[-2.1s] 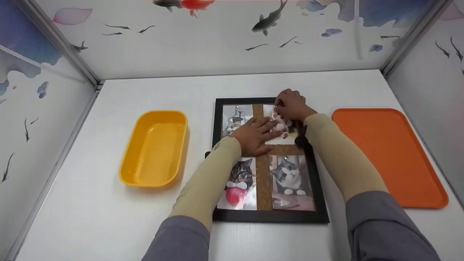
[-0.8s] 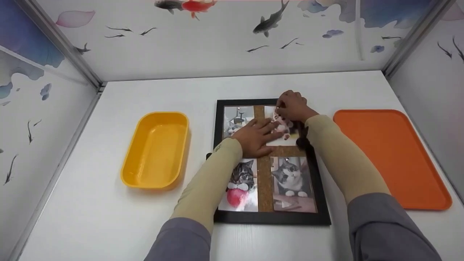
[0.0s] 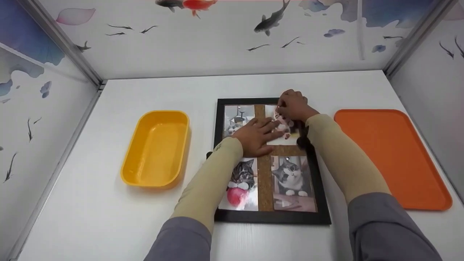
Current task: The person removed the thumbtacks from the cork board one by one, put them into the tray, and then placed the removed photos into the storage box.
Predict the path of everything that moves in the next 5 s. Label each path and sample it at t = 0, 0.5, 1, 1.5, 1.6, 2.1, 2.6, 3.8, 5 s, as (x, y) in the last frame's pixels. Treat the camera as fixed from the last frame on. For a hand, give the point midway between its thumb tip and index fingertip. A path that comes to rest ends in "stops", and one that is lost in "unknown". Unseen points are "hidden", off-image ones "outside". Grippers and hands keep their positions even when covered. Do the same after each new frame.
right hand: (282, 110) (283, 110) (283, 111) (283, 111) (284, 111) (283, 111) (285, 111) (297, 116) (333, 128)

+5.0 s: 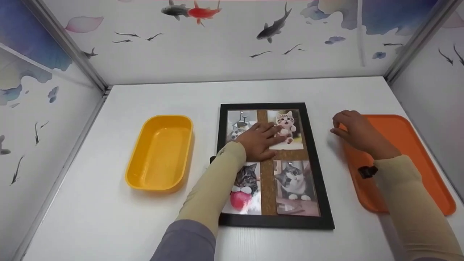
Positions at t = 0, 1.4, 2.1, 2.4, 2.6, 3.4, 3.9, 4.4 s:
right hand: (335, 133) (371, 144) (368, 146) (367, 148) (367, 148) (367, 148) (357, 138) (340, 131)

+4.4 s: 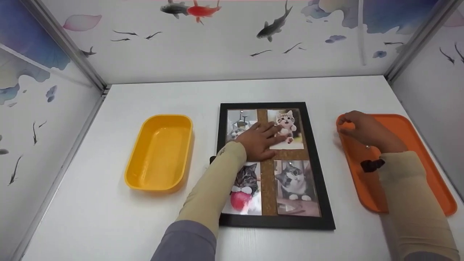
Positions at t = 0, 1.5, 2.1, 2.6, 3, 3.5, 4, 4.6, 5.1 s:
right hand: (341, 130) (300, 123) (299, 123) (299, 121) (301, 124) (299, 124) (293, 119) stops

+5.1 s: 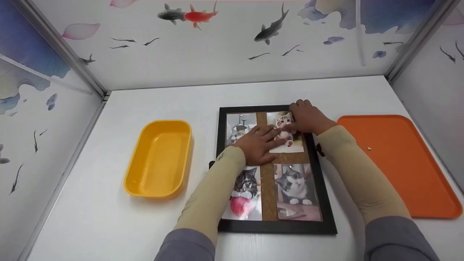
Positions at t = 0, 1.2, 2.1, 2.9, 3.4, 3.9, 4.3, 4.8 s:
left hand: (286, 148) (286, 148) (282, 147) (180, 138) (145, 158) (149, 163) (151, 166) unknown

